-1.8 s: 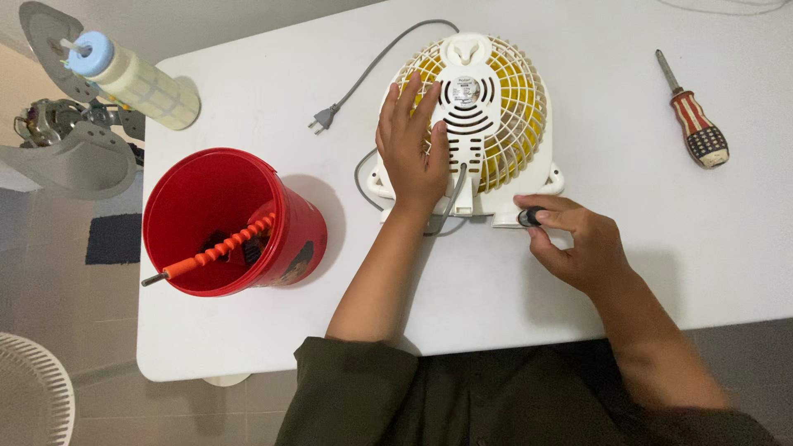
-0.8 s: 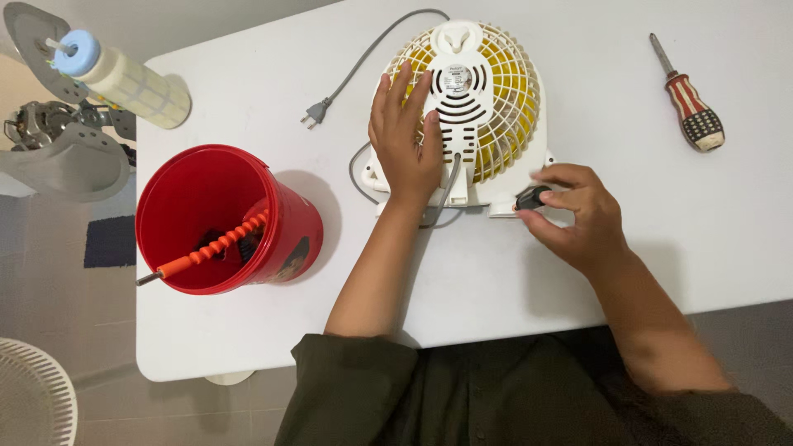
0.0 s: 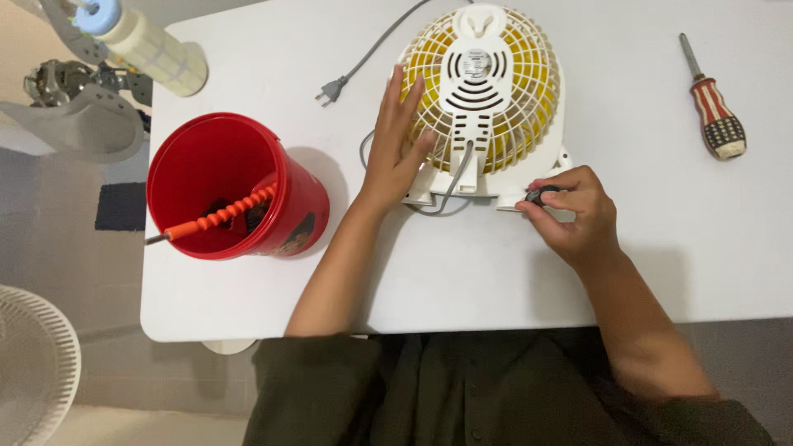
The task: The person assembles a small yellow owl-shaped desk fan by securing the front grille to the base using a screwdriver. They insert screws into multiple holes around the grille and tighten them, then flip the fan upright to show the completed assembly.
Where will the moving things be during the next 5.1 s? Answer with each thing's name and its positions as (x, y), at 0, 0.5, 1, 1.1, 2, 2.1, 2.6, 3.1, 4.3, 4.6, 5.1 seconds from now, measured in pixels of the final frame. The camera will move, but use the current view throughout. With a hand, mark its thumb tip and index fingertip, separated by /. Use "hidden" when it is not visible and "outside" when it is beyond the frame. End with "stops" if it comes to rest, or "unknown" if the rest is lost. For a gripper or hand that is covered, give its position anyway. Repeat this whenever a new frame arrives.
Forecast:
black and yellow screwdriver: (539, 196) (542, 186) (545, 186) (549, 185) (549, 181) (552, 178) (568, 178) outside (668, 183) (663, 174) (634, 179)
American flag pattern screwdriver: (714, 105) (714, 105) (714, 105) (714, 105) (714, 105) (714, 105) (714, 105) (727, 99) (213, 164) (246, 179) (237, 171)
left hand: (435, 133)/(421, 75) (411, 209)/(409, 188) (411, 210)/(405, 184) (412, 211)/(406, 186) (416, 213)/(412, 187) (417, 214)/(413, 188) (484, 203)/(479, 183) (760, 122)/(752, 76) (235, 172)/(215, 157) (249, 164)/(243, 170) (222, 160)/(190, 157)
right hand: (520, 201)/(553, 191) (534, 195)/(559, 181) (540, 199)/(562, 176) (539, 195)/(568, 175) (548, 194)/(567, 179) (543, 186)/(566, 174) (551, 192)/(584, 178) outside (646, 194)/(646, 190) (639, 184)/(644, 180) (619, 191)/(648, 171)

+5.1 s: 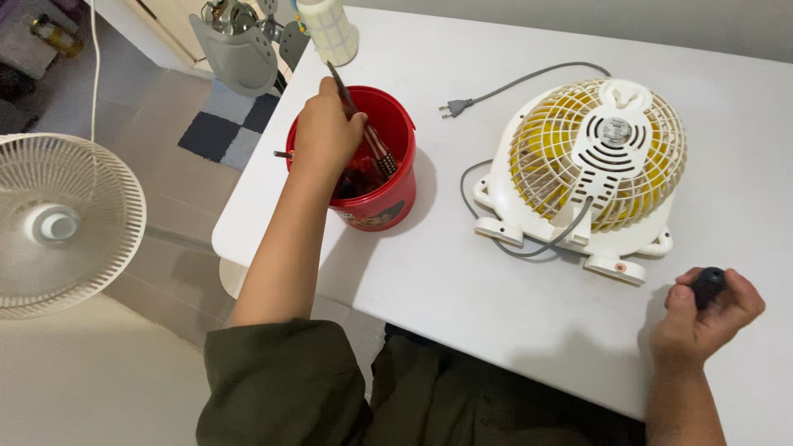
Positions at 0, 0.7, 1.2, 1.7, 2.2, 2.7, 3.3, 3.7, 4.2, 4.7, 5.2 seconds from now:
yellow and white owl desk fan: (587, 171) (587, 171) (587, 171) (584, 170) (590, 151) (681, 144) outside (707, 137) (713, 142) (707, 145) (676, 149)
black and yellow screwdriver: (706, 287) (532, 303) (530, 296) (542, 275) stops
gray power cord with plug: (511, 84) (511, 84) (511, 84) (511, 84) (511, 84) (511, 84) (539, 146) (541, 145) (529, 78) stops
left hand: (361, 117)/(338, 104) (503, 240)/(491, 211) (511, 229)/(504, 202) (510, 150)/(498, 137) (526, 152)/(501, 120) (567, 143)/(557, 105) (522, 164)/(524, 155) (525, 165)/(522, 155) (610, 213)/(604, 148) (590, 218)/(586, 140) (554, 182)/(567, 153)
right hand: (685, 293)/(722, 285) (555, 314)/(534, 297) (543, 313)/(528, 286) (679, 202)/(685, 191) (677, 190)/(670, 176) (779, 186)/(768, 163) outside (677, 205)/(750, 208) (621, 218)/(689, 212) (754, 210)/(788, 195) (783, 209)/(747, 197)

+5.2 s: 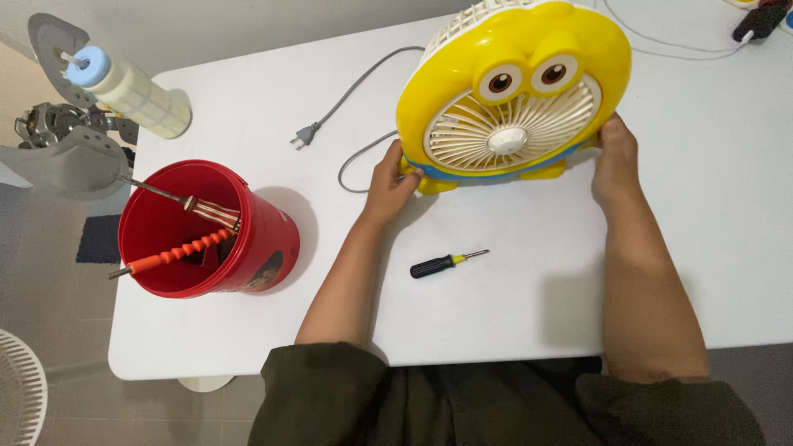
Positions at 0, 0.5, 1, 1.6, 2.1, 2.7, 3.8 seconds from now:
black and yellow screwdriver: (447, 263) (447, 263) (447, 263) (447, 263) (447, 263) (440, 262) (182, 220)
gray power cord with plug: (349, 92) (349, 92) (343, 117) (356, 156) (368, 171) (365, 170) (311, 197)
left hand: (421, 173)/(421, 142) (372, 169)/(367, 171) (332, 156)/(314, 140) (346, 174)/(340, 183) (400, 219)/(388, 225) (396, 228)/(383, 227) (147, 235)/(139, 225)
right hand: (613, 120)/(587, 118) (634, 109)/(599, 121) (648, 105)/(612, 114) (650, 101)/(616, 119) (616, 129)/(603, 129) (461, 276)/(435, 253) (431, 267)/(427, 273)

